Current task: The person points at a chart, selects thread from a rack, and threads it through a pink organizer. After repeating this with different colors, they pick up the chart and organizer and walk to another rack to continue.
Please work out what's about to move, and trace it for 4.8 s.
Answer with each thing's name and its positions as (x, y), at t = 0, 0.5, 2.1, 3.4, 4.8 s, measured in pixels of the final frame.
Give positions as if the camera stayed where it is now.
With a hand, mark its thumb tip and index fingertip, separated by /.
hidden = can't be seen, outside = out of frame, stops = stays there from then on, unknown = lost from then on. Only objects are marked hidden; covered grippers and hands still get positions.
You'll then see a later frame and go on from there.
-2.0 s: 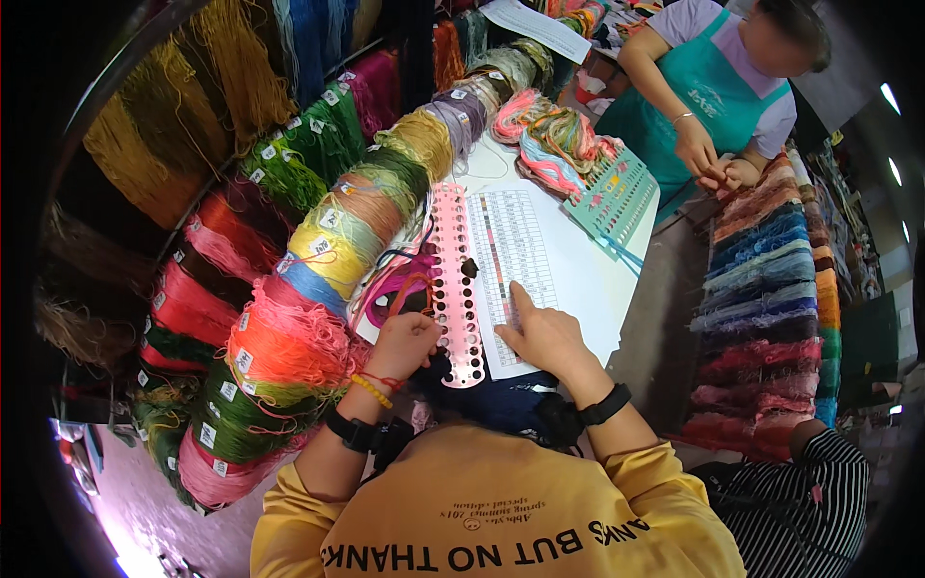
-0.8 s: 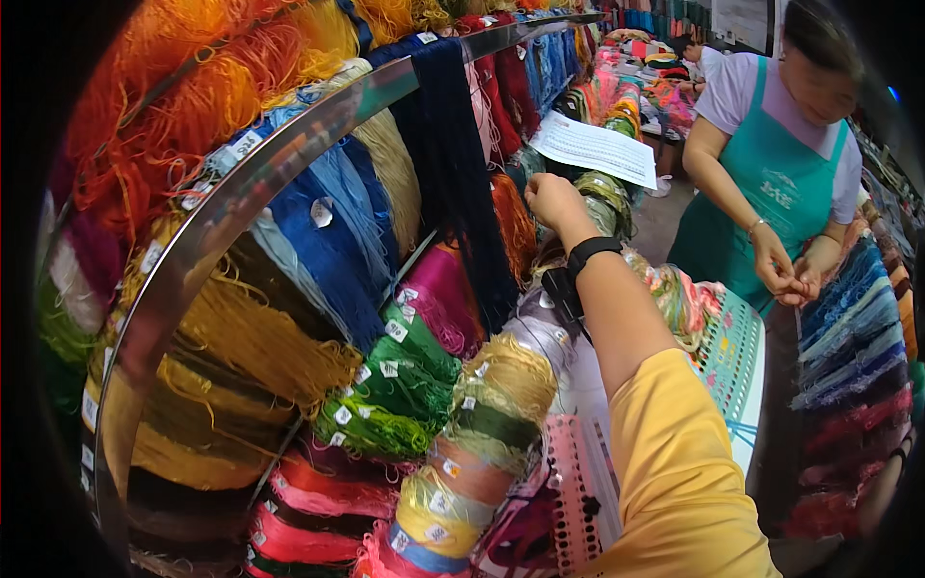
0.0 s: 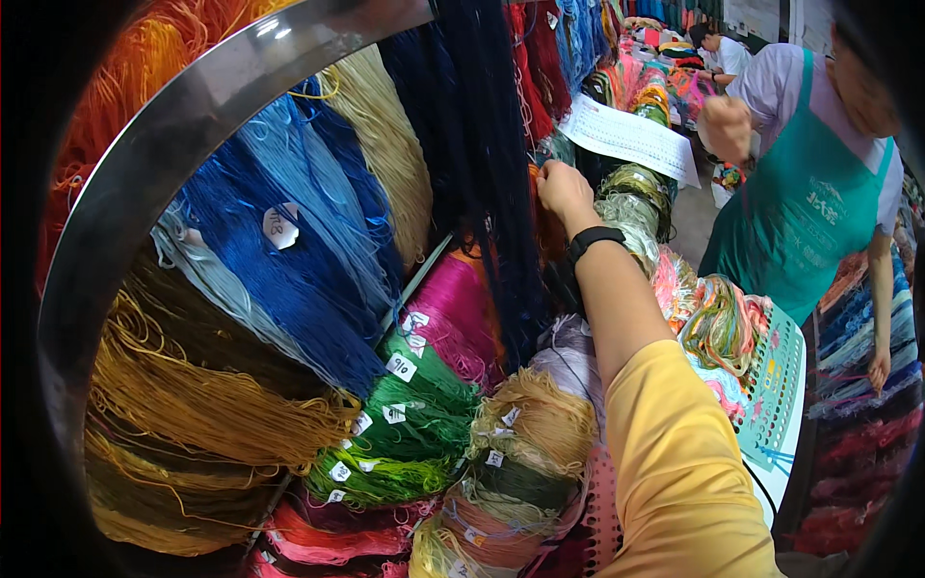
orange thread strand: hidden (553, 175) hidden outside (686, 572)

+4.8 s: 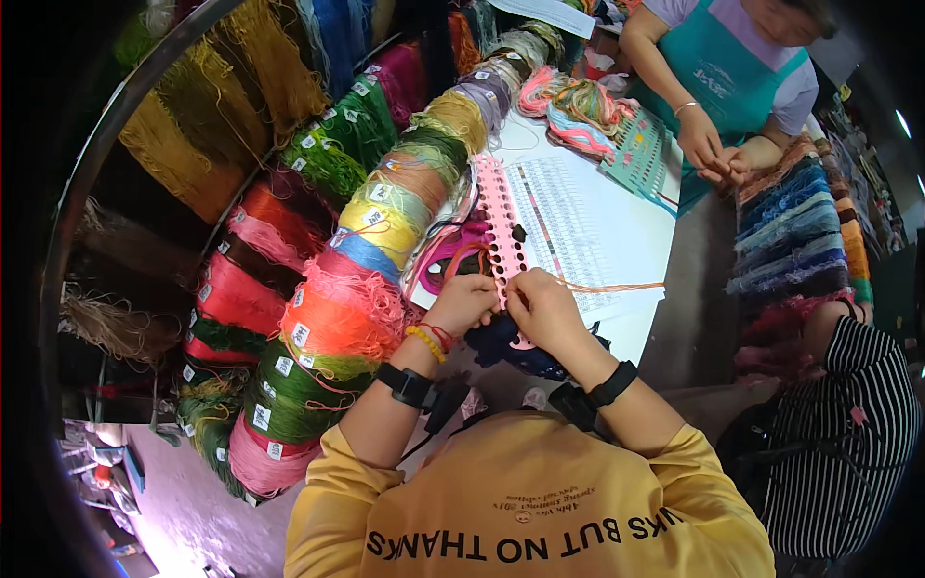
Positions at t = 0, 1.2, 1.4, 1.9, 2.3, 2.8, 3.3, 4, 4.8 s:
orange thread strand: (585, 288) (581, 290) (562, 290) (460, 316) (453, 280) (458, 263) stops
left hand: (496, 297)/(500, 299) (487, 305)/(501, 301) (435, 303)/(449, 303) (362, 406)/(362, 403) (462, 341)/(460, 338) (499, 310)/(491, 316) stops
right hand: (513, 294)/(518, 291) (499, 332)/(510, 307) (495, 341)/(506, 307) (510, 340)/(516, 314) (569, 305)/(570, 291) (567, 282)/(570, 251) (565, 286)/(570, 252) (565, 293)/(571, 257) (619, 266)/(629, 259)

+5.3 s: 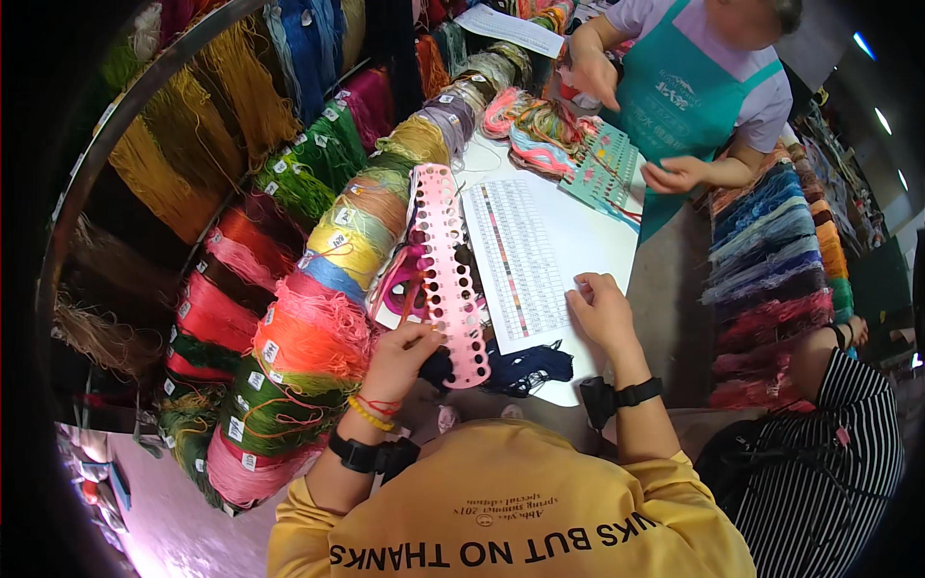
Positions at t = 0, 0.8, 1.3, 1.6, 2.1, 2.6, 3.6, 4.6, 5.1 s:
pink thread organizer: (448, 275) (244, 310) (284, 274) (351, 276) (392, 267) (392, 276) (285, 256) (294, 262) (235, 351)
white chart with color swatch column: (535, 260) (533, 263) (531, 260) (533, 264) (537, 281) (537, 279) (645, 280) (752, 215) (728, 225)
left hand: (437, 339)/(440, 339) (237, 414)/(244, 394) (283, 401)/(288, 385) (341, 379)/(344, 370) (368, 361)/(374, 354) (362, 369)/(368, 366) (351, 402)/(354, 394) (383, 382)/(361, 361) (343, 462)/(332, 451)
right hand: (574, 295)/(582, 283) (583, 292)/(587, 279) (596, 293)/(610, 272) (606, 296)/(631, 275) (614, 315)/(617, 310) (598, 296)/(603, 297) (687, 340)/(685, 326) (730, 247)/(726, 240) (728, 264)/(725, 265)

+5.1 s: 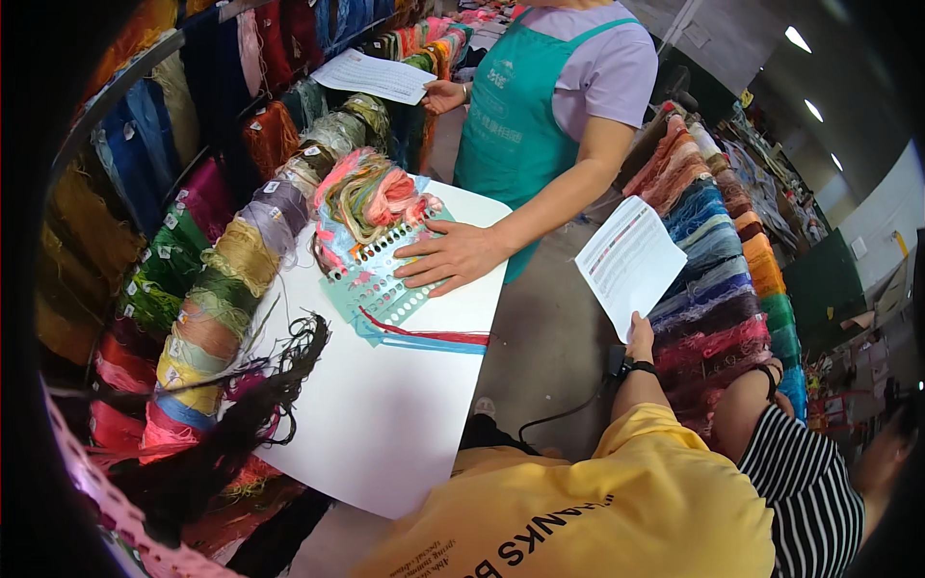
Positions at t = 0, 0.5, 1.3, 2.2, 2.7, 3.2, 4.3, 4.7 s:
pink thread organizer: (108, 506) (354, 289) (633, 269) (605, 158) (552, 108) (492, 61) (428, 53) (432, 50)
white chart with color swatch column: (630, 263) (635, 271) (643, 292) (613, 171) (543, 118) (478, 66) (427, 58) (429, 55)
left hand: outside/(198, 571) (282, 488)/(290, 475) (598, 241)/(596, 250) (595, 160)/(598, 163) (565, 124)/(567, 126) (513, 78)/(511, 78) (439, 63)/(442, 63) (444, 59)/(444, 62)
right hand: (632, 309)/(630, 308) (650, 309)/(647, 310) (664, 324)/(662, 323) (644, 183)/(642, 181) (580, 117)/(575, 116) (518, 60)/(512, 60) (460, 39)/(453, 35) (458, 34)/(453, 30)

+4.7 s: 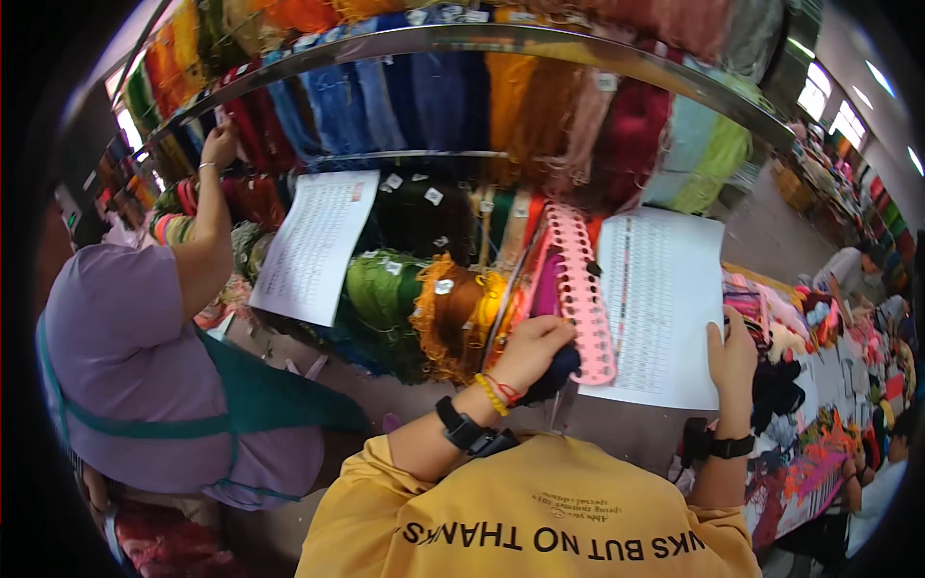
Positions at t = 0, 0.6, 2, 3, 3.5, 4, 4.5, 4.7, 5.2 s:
pink thread organizer: (581, 293) (585, 286) (553, 228) (516, 221) (647, 250) (657, 249) (633, 296) (620, 318) (585, 301)
white chart with small pink picture: (317, 246) (317, 246) (282, 279) (196, 224) stops
dark thread strand: hidden hidden hidden hidden hidden (342, 182) (307, 174) (260, 151) (715, 274)
left hand: (566, 332)/(569, 338) (582, 340)/(583, 351) (356, 354)/(359, 339) (394, 331)/(399, 328) (573, 348)/(576, 345) (607, 336)/(612, 335) (642, 350)/(648, 350) (614, 365)/(606, 373) (575, 355)/(575, 361)
right hand: (710, 328)/(721, 311) (702, 310)/(707, 283) (283, 245)/(278, 249) (330, 191)/(338, 185) (333, 185)/(340, 187) (337, 185)/(344, 188) (301, 177)/(305, 180) (261, 142)/(262, 146) (899, 197)/(889, 186)

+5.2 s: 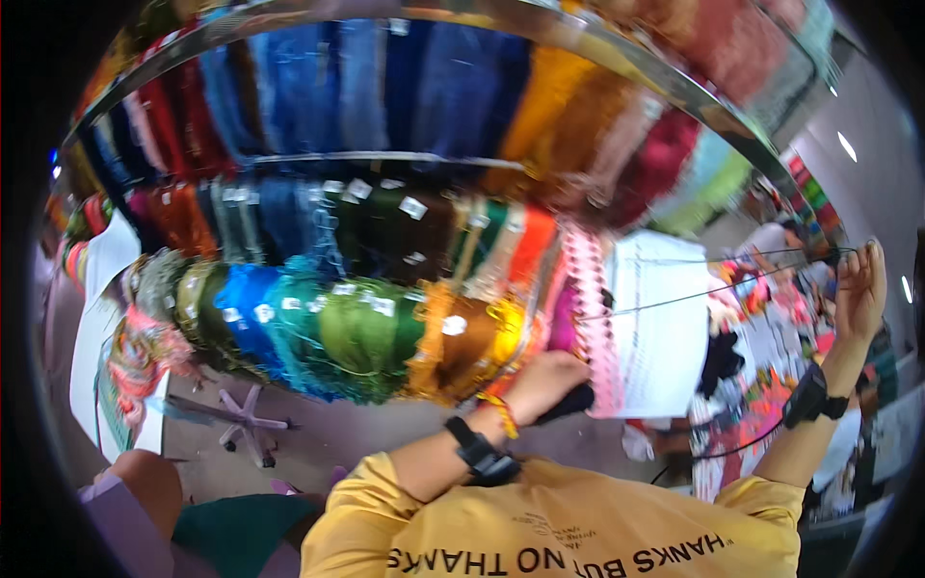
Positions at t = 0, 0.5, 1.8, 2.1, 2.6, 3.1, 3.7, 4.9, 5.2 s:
pink thread organizer: (590, 318) (594, 323) (587, 325) (582, 319) (585, 315) (592, 315) (574, 324) (580, 326) (566, 321)
dark thread strand: (708, 290) (618, 388) (598, 376) (586, 379) (595, 379) (608, 373) (601, 386) (549, 404) hidden
left hand: (587, 372)/(583, 377) (582, 388)/(587, 377) (565, 374)/(570, 375) (538, 370)/(546, 372) (586, 386)/(589, 396) (585, 367)/(591, 373) (579, 375)/(586, 379) (549, 412)/(558, 417) (546, 405)/(555, 413)
right hand: (873, 252)/(866, 242) (654, 385)/(650, 375) (612, 390)/(614, 390) (599, 390)/(615, 401) (603, 380)/(604, 385) (623, 371)/(624, 372) (593, 358)/(593, 339) (588, 357)/(580, 334) (677, 360)/(673, 347)

